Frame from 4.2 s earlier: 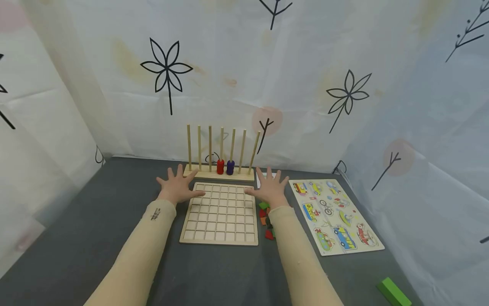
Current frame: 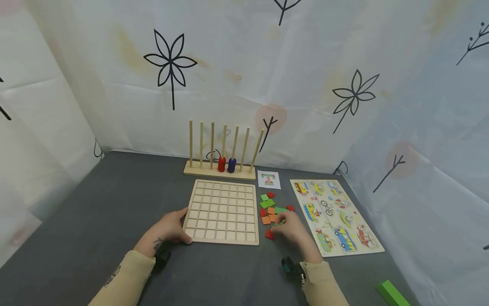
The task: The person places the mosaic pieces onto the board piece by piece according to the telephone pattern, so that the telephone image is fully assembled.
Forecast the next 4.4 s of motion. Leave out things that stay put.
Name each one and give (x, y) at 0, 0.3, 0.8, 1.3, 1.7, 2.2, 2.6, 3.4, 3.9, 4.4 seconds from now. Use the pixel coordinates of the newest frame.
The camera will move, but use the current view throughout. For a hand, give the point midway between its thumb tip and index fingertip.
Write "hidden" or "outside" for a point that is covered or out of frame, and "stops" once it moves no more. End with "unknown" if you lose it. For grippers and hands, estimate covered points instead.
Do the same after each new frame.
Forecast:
green square tile: (278, 224) (262, 202) (241, 199) stops
red corner tile: (290, 208) (290, 208) (290, 208) (290, 208) (290, 208) (290, 208) (290, 207) (261, 189) (242, 191) (240, 194)
right hand: (273, 229) (258, 204) (241, 199) (239, 200) (248, 191) (285, 201) (289, 213) (260, 187) (241, 191) (239, 194)

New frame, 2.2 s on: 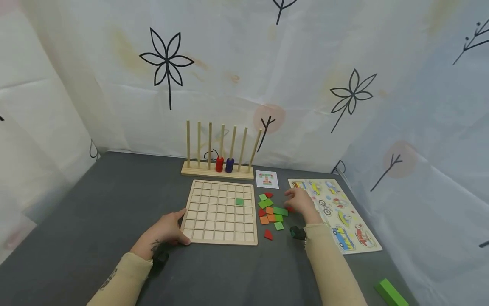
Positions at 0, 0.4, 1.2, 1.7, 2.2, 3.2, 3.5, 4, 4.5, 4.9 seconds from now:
red corner tile: (289, 208) (289, 207) (260, 189) (240, 192) stops
light green square tile: (279, 226) (279, 226) (279, 226) (279, 226) (279, 226) (279, 226) (279, 226) (279, 229) (262, 200) (239, 187)
right hand: (284, 201) (287, 213) (258, 187) (239, 191) (237, 194) (271, 212) (276, 228) (278, 232) (259, 203) (235, 188)

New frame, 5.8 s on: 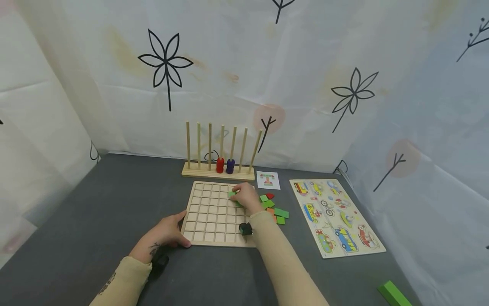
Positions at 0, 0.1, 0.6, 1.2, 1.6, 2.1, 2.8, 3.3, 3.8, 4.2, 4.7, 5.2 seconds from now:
green square tile: (285, 214) (285, 214) (285, 214) (285, 214) (285, 214) (285, 207) (249, 183) (228, 192) (225, 194) stops
right hand: (229, 195) (228, 195) (246, 184) (282, 208) (285, 217) (285, 210) (246, 184) (225, 191) (222, 194) (221, 192) (247, 190) (279, 214)

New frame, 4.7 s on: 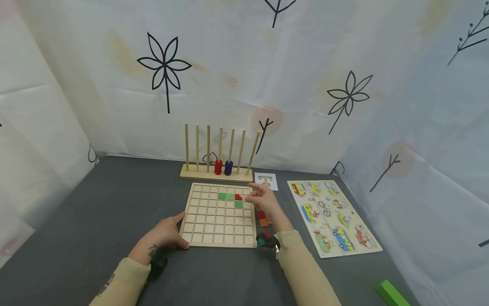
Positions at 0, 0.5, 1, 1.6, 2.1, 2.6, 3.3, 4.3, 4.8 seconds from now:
bright green square tile: (279, 221) (279, 221) (279, 222) (280, 214) (256, 184) (227, 184) (216, 194) stops
right hand: (245, 191) (277, 215) (280, 224) (279, 216) (254, 186) (224, 184) (213, 194) (227, 187) (262, 189)

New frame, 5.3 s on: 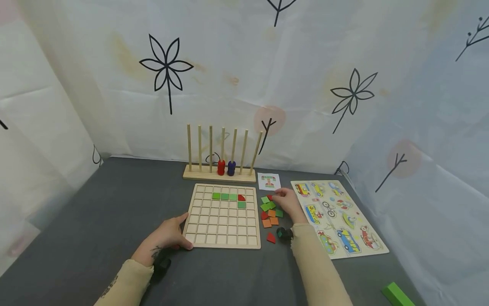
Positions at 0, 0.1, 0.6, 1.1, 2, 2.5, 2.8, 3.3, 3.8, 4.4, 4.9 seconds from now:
red corner tile: (270, 197) (270, 197) (270, 197) (265, 187) (209, 190) (206, 196) stops
right hand: (273, 196) (272, 196) (271, 198) (263, 190) (209, 190) (205, 194) (205, 194) (206, 195) (207, 189) (246, 185) (278, 202)

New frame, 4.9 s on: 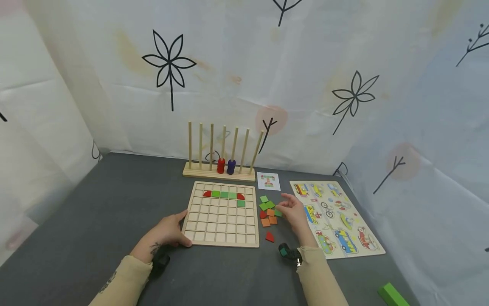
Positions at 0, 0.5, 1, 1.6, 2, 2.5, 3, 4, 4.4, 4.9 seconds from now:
green square tile: (278, 212) (279, 212) (280, 212) (250, 187) (220, 190) (208, 199) stops
right hand: (277, 201) (280, 215) (280, 214) (248, 189) (219, 192) (206, 199) (205, 200) (245, 198) (271, 209) (274, 221)

